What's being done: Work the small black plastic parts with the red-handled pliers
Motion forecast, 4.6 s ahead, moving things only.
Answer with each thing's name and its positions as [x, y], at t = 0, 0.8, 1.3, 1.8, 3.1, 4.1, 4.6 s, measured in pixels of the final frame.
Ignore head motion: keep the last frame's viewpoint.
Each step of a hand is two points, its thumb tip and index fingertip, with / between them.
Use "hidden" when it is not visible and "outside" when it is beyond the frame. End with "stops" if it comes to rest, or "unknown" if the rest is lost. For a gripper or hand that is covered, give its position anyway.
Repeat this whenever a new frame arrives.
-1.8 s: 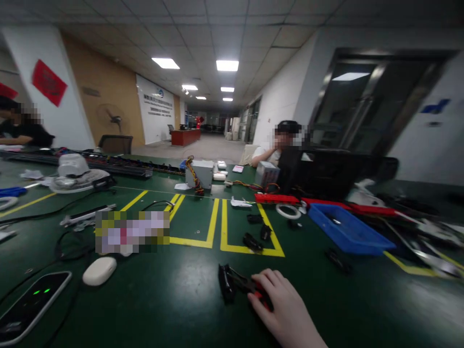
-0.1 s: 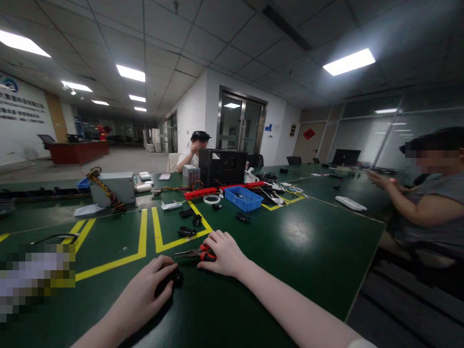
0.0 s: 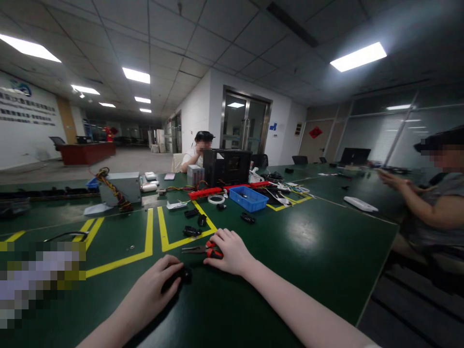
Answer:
red-handled pliers: [206, 249] [204, 261] [205, 259] [205, 260] [205, 259] [206, 257] [207, 255]
right hand: [204, 264]/[210, 244] [205, 271]/[204, 253] [207, 268]/[206, 251] [206, 268]/[207, 253] [206, 268]/[206, 255] [207, 264]/[209, 253] [207, 263]/[208, 251]

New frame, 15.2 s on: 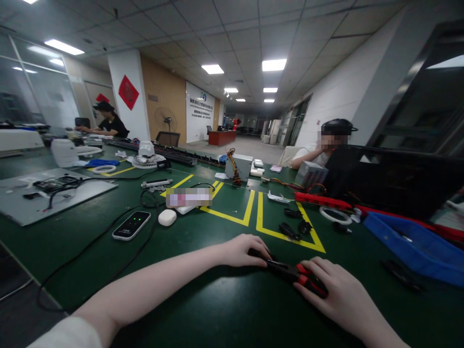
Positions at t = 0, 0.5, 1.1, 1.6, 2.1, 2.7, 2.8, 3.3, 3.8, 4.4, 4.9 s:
red-handled pliers: [299, 276] [321, 271] [309, 271] [304, 268] [305, 266] [303, 273] [304, 275] [300, 277] stops
right hand: [299, 285]/[299, 265] [317, 281]/[322, 263] [311, 278]/[311, 261] [310, 278]/[306, 257] [313, 278]/[313, 260] [312, 286]/[310, 264] [312, 287]/[309, 264] [308, 290]/[306, 269] [305, 291]/[303, 276] [310, 289]/[305, 270] [306, 291]/[303, 276]

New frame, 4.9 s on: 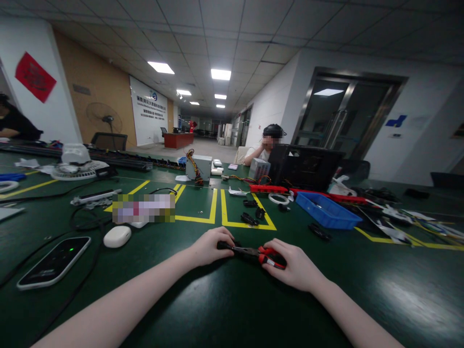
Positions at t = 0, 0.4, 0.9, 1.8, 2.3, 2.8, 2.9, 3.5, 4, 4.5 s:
right hand: [266, 263]/[263, 252] [266, 262]/[265, 255] [269, 264]/[266, 254] [272, 259]/[269, 242] [268, 263]/[265, 246] [269, 263]/[268, 250] stops

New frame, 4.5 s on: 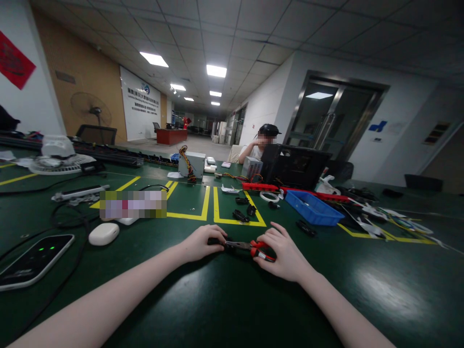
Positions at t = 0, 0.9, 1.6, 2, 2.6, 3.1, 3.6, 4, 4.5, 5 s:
right hand: [257, 257]/[257, 246] [261, 256]/[259, 243] [257, 257]/[258, 246] [260, 257]/[259, 244] [259, 257]/[258, 242] [257, 260]/[257, 248] [259, 258]/[257, 244] [259, 258]/[257, 243] [257, 259]/[257, 249] [260, 253]/[256, 235]

